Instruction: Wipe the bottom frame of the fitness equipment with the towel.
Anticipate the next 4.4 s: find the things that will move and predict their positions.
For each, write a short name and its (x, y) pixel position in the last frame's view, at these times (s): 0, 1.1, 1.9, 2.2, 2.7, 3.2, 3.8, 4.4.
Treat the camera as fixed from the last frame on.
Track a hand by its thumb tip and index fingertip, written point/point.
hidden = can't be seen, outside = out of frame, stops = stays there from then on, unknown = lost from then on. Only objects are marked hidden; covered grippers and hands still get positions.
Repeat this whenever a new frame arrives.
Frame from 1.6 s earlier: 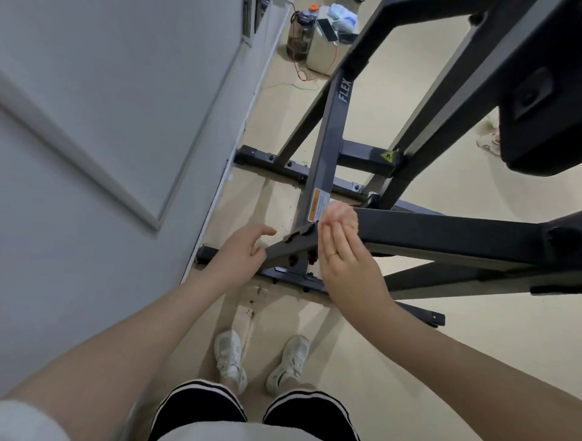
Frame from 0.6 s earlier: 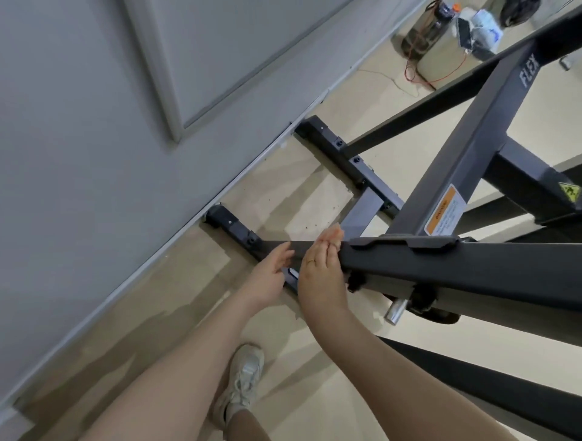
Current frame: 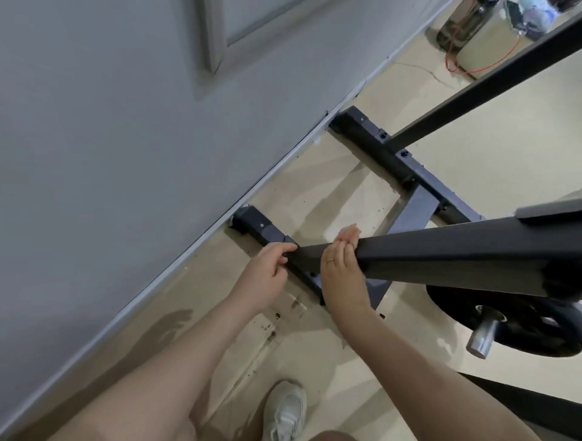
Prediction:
pink and white towel: (348, 236) (393, 294) (361, 260) (385, 261) (385, 260) (336, 245) (312, 248) (348, 246)
left hand: (277, 266)/(296, 244) (373, 262)/(401, 243) (348, 256)/(372, 254) (349, 255)/(364, 236) (324, 255)/(337, 239) (289, 259)/(296, 241) (275, 260)/(292, 245) (295, 259)/(306, 228)
right hand: (323, 269)/(327, 237) (415, 285)/(399, 279) (361, 284)/(359, 256) (365, 276)/(411, 233) (393, 266)/(393, 232) (325, 268)/(335, 243) (316, 265)/(318, 243) (349, 258)/(347, 241)

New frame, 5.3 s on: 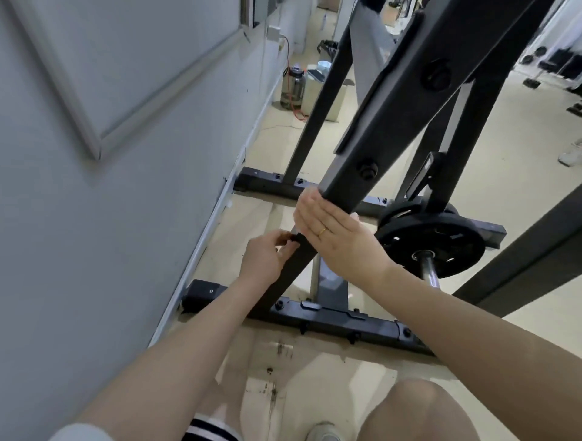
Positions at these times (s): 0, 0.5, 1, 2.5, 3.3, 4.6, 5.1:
pink and white towel: (309, 200) (331, 160) (378, 95) outside hidden outside outside
left hand: (297, 241)/(295, 235) (324, 205)/(328, 182) (336, 181)/(337, 136) outside outside outside outside
right hand: (325, 229)/(301, 203) (328, 196)/(316, 163) (392, 128)/(369, 98) outside unknown

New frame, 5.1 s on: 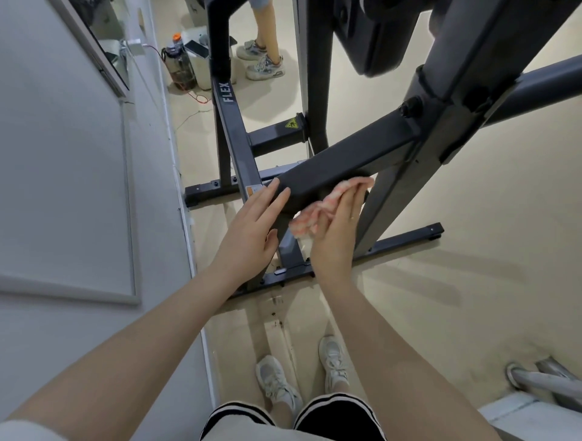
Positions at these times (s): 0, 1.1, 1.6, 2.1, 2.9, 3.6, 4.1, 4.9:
pink and white towel: (326, 206) (285, 250) (271, 266) (261, 278) (259, 278) (260, 276) (260, 285) (217, 295)
left hand: (271, 232)/(284, 189) (257, 269)/(249, 235) unknown
right hand: (323, 205)/(363, 175) (290, 256)/(286, 252) unknown

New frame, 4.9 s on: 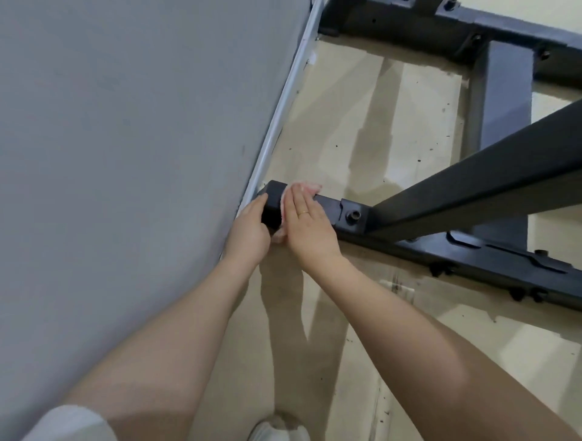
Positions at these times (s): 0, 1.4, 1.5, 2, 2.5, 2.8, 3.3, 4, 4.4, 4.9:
pink and white towel: (293, 200) (355, 219) (353, 210) (405, 249) (427, 238) (439, 240) (473, 259) (437, 249) (478, 263) (492, 262)
left hand: (254, 223)/(262, 191) (305, 244)/(319, 206) (308, 245)/(324, 209) (332, 252)/(336, 205) (351, 261)/(360, 215) (353, 263)/(361, 217) (395, 299)/(401, 282) (408, 269)/(424, 232) (408, 276)/(422, 234) (463, 278)/(469, 234)
right hand: (289, 218)/(294, 183) (363, 250)/(350, 226) (345, 244)/(334, 220) (415, 263)/(418, 241) (406, 258)/(431, 226) (417, 265)/(425, 228) (457, 278)/(468, 245) (446, 253)/(453, 219) (473, 270)/(477, 233) (488, 279)/(489, 244)

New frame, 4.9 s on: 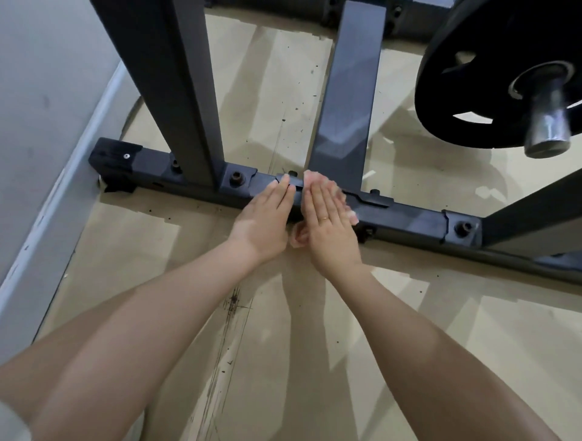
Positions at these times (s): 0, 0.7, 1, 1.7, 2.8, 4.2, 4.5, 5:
pink and white towel: (318, 202) (374, 226) (340, 179) (348, 195) (410, 225) (426, 225) (464, 284) outside
left hand: (287, 219)/(290, 175) (285, 227)/(293, 179) (280, 229)/(292, 180) (284, 232)/(293, 180) (330, 225)/(350, 190) (346, 247)/(360, 220) (449, 207)/(472, 183) outside
right hand: (315, 219)/(315, 185) (319, 214)/(339, 183) (320, 196)/(320, 164) (329, 213)/(330, 193) (416, 234)/(415, 207) (424, 240)/(421, 216) (480, 278)/(461, 282) outside

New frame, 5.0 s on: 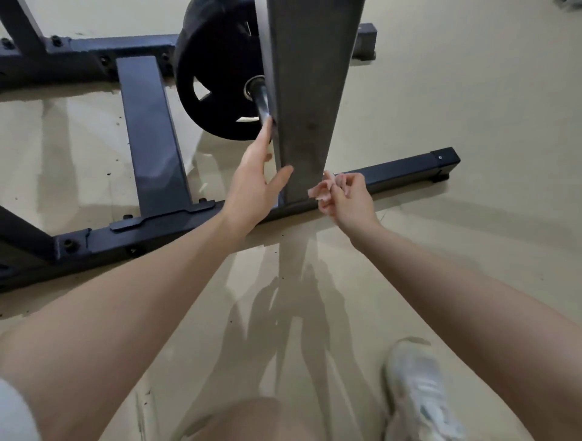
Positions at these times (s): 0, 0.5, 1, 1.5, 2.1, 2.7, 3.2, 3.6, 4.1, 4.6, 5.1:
pink and white towel: (327, 190) (316, 181) (339, 176) (358, 175) (354, 172) (364, 177) (378, 173) (418, 167) (402, 174) (401, 171) (410, 165)
left hand: (289, 163)/(267, 113) (289, 186)/(269, 168) (324, 220)/(309, 197) (338, 216)/(323, 189) (353, 208)/(344, 177) (356, 208)/(352, 181) (364, 186)/(353, 185) (378, 179)/(375, 161) (374, 175)/(371, 166) (375, 181)/(370, 167) (387, 181)/(365, 165)
right hand: (334, 178)/(336, 178) (320, 179)/(317, 177) (350, 179)/(348, 178) (365, 178)/(353, 175) (357, 186)/(346, 166) (371, 184)/(359, 165) (386, 179)/(375, 162) (423, 169)/(422, 147) (419, 180)/(405, 156) (414, 170)/(396, 160) (411, 168)/(412, 162)

